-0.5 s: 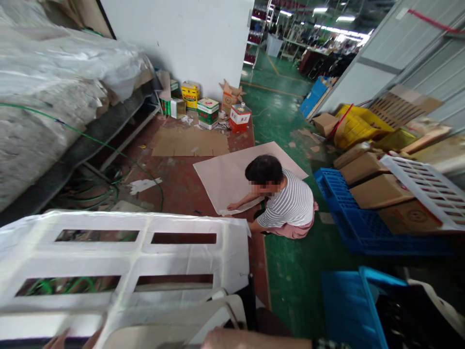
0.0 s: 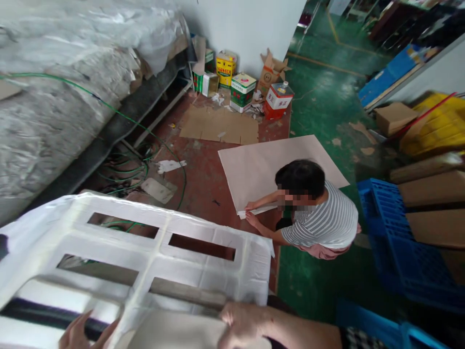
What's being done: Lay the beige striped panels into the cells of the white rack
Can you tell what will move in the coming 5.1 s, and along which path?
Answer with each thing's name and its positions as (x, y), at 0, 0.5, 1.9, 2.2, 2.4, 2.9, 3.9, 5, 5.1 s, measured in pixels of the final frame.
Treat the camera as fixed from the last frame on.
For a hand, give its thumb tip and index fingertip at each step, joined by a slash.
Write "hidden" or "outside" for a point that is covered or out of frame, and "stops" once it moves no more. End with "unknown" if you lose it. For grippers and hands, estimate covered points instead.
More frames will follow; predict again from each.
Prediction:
beige panel with black stripe: (190, 332) (204, 303) hidden (148, 257) (68, 270) (69, 279) (72, 290) (75, 279) (75, 280)
right hand: outside/(227, 348) (223, 285)/(227, 284) (207, 234)/(206, 227) (133, 243)/(137, 261) (9, 264)/(43, 258) unknown

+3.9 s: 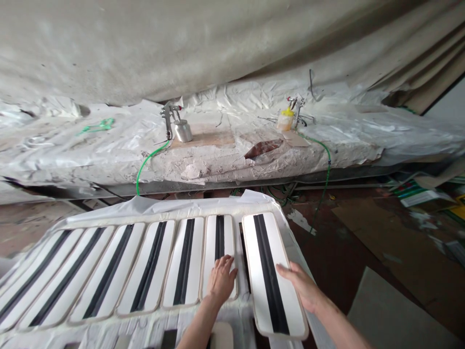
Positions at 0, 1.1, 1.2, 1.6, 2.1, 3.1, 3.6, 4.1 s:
beige panel with black stripe: (271, 273) (256, 254) (255, 255) (255, 254) (252, 250) (255, 254) stops
beige panel with black stripe: outside outside outside outside outside outside outside (377, 276)
left hand: (233, 269)/(235, 259) (237, 262)/(239, 246) (237, 263)/(239, 246) (238, 263)/(240, 247) (242, 270)/(242, 252) (245, 287)/(242, 254) (254, 281)/(249, 251) (267, 268)/(264, 241)
right hand: (276, 262)/(275, 264) (259, 249)/(260, 252) (259, 248)/(260, 252) (257, 250)/(259, 253) (258, 255)/(265, 253) outside unknown

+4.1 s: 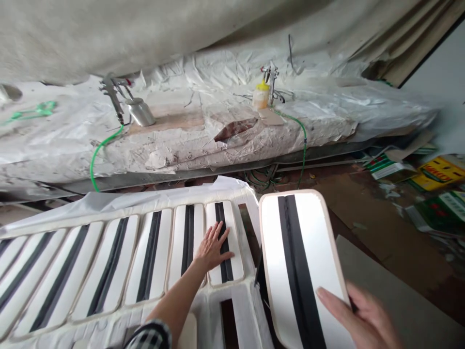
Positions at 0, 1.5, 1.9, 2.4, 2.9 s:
beige panel with black stripe: (302, 269) (258, 224) (257, 226) stops
left hand: (232, 254)/(230, 228) (237, 231)/(232, 215) (239, 231)/(234, 214) (239, 230)/(237, 214) (244, 229)/(245, 216)
right hand: (321, 293)/(308, 285) (263, 221)/(260, 221) (263, 224)/(259, 221) stops

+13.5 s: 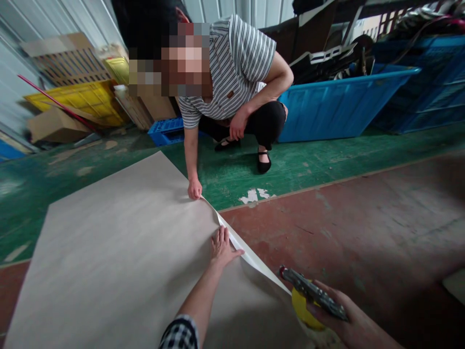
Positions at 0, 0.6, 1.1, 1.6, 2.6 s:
spray gun with yellow-lidded cup: (312, 308) (306, 310) (300, 313) (296, 310) (320, 328)
right hand: (308, 304)/(299, 291) (299, 300)/(296, 298) (293, 302)/(294, 303) (288, 300)/(288, 298) (311, 318)/(306, 311)

